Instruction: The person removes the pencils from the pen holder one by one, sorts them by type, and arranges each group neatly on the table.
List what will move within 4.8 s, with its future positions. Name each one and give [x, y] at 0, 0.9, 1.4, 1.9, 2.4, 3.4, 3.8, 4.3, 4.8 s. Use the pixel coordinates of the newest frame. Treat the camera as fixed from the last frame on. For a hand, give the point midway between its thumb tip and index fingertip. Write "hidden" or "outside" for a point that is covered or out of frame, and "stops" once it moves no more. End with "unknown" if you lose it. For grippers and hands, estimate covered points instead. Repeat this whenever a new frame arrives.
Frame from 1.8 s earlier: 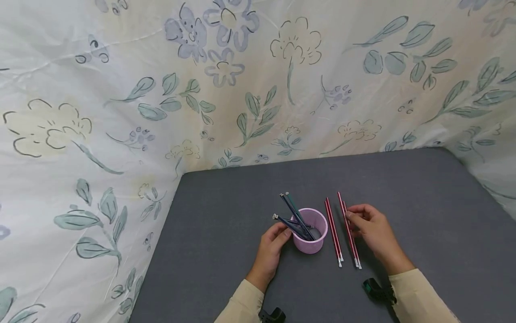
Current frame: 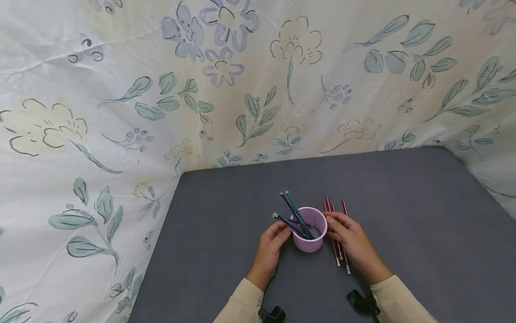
dark blue pencil: [291, 227] [291, 227] [291, 227] [291, 227] [291, 227] [292, 228] [289, 225] [283, 218] [267, 205]
left hand: [293, 227] [293, 227] [293, 227] [292, 228] [287, 226] [286, 223] [282, 219] [276, 210] [262, 200]

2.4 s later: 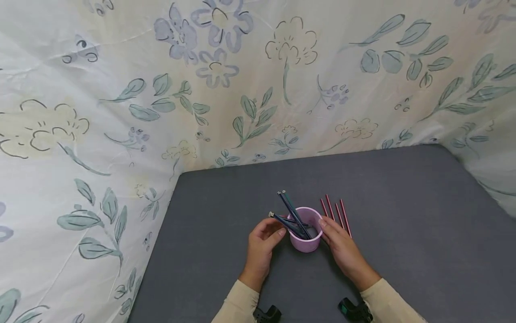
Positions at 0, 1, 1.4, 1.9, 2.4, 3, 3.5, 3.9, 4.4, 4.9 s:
dark blue pencil: [289, 227] [290, 229] [287, 226] [281, 220] [267, 209] [251, 205] [252, 207] [256, 217] [256, 229] [256, 237]
left hand: [285, 227] [284, 224] [279, 220] [273, 212] [259, 201] [240, 193] [240, 192] [244, 198] [247, 206] [249, 214]

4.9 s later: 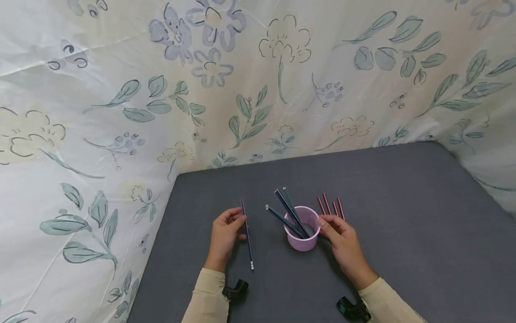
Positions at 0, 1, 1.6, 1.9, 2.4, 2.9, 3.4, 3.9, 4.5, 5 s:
teal pencil: hidden hidden hidden hidden [284, 220] [284, 220] [282, 221] [280, 217] [273, 211] [265, 207]
left hand: [246, 214] [246, 217] [255, 216] [263, 217] [271, 217] [281, 219] [282, 221] [279, 216] [271, 213] [263, 207]

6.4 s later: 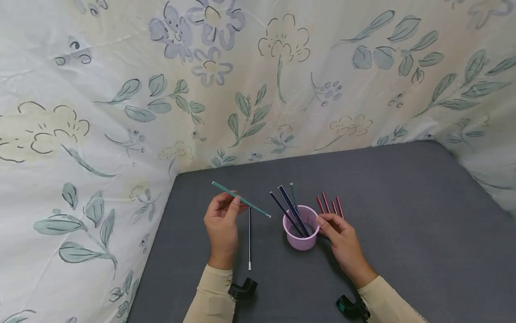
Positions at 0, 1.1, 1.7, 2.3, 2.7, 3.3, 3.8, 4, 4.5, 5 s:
teal pencil: [241, 199] [233, 221] [227, 239] [228, 248] stops
left hand: [239, 197] [233, 206] [229, 220] [224, 227] [226, 222] [235, 214] [251, 215] [258, 214] [273, 209] [285, 213]

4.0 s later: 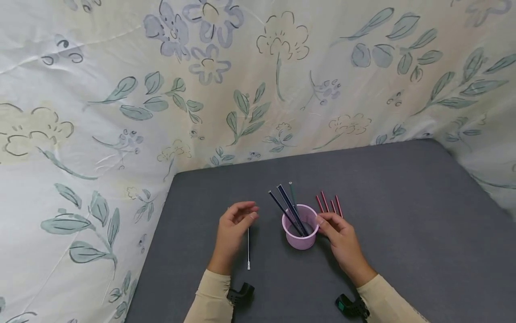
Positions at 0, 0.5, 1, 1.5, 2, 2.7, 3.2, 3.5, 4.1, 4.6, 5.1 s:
dark blue pencil: [286, 214] [286, 214] [286, 214] [287, 213] [284, 211] [271, 205] [259, 196] [254, 199] [251, 205] [248, 216] [244, 227]
left hand: [257, 210] [271, 205] [284, 209] [287, 210] [283, 207] [270, 200] [255, 190] [245, 189] [243, 195] [243, 205] [241, 214]

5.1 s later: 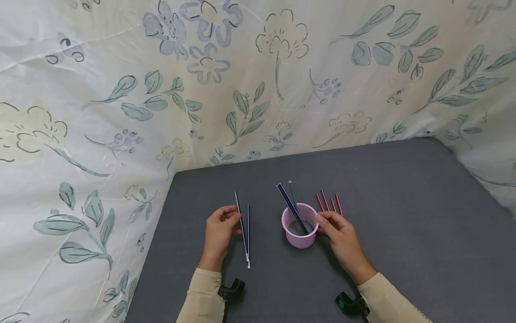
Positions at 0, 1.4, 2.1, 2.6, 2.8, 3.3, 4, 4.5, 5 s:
dark blue pencil: [241, 226] [247, 235] [251, 252] [251, 252] [251, 252] [251, 252] [251, 252] hidden hidden
left hand: [240, 212] [244, 220] [251, 214] [260, 211] [268, 211] [284, 209] [289, 204] [285, 202] [279, 201]

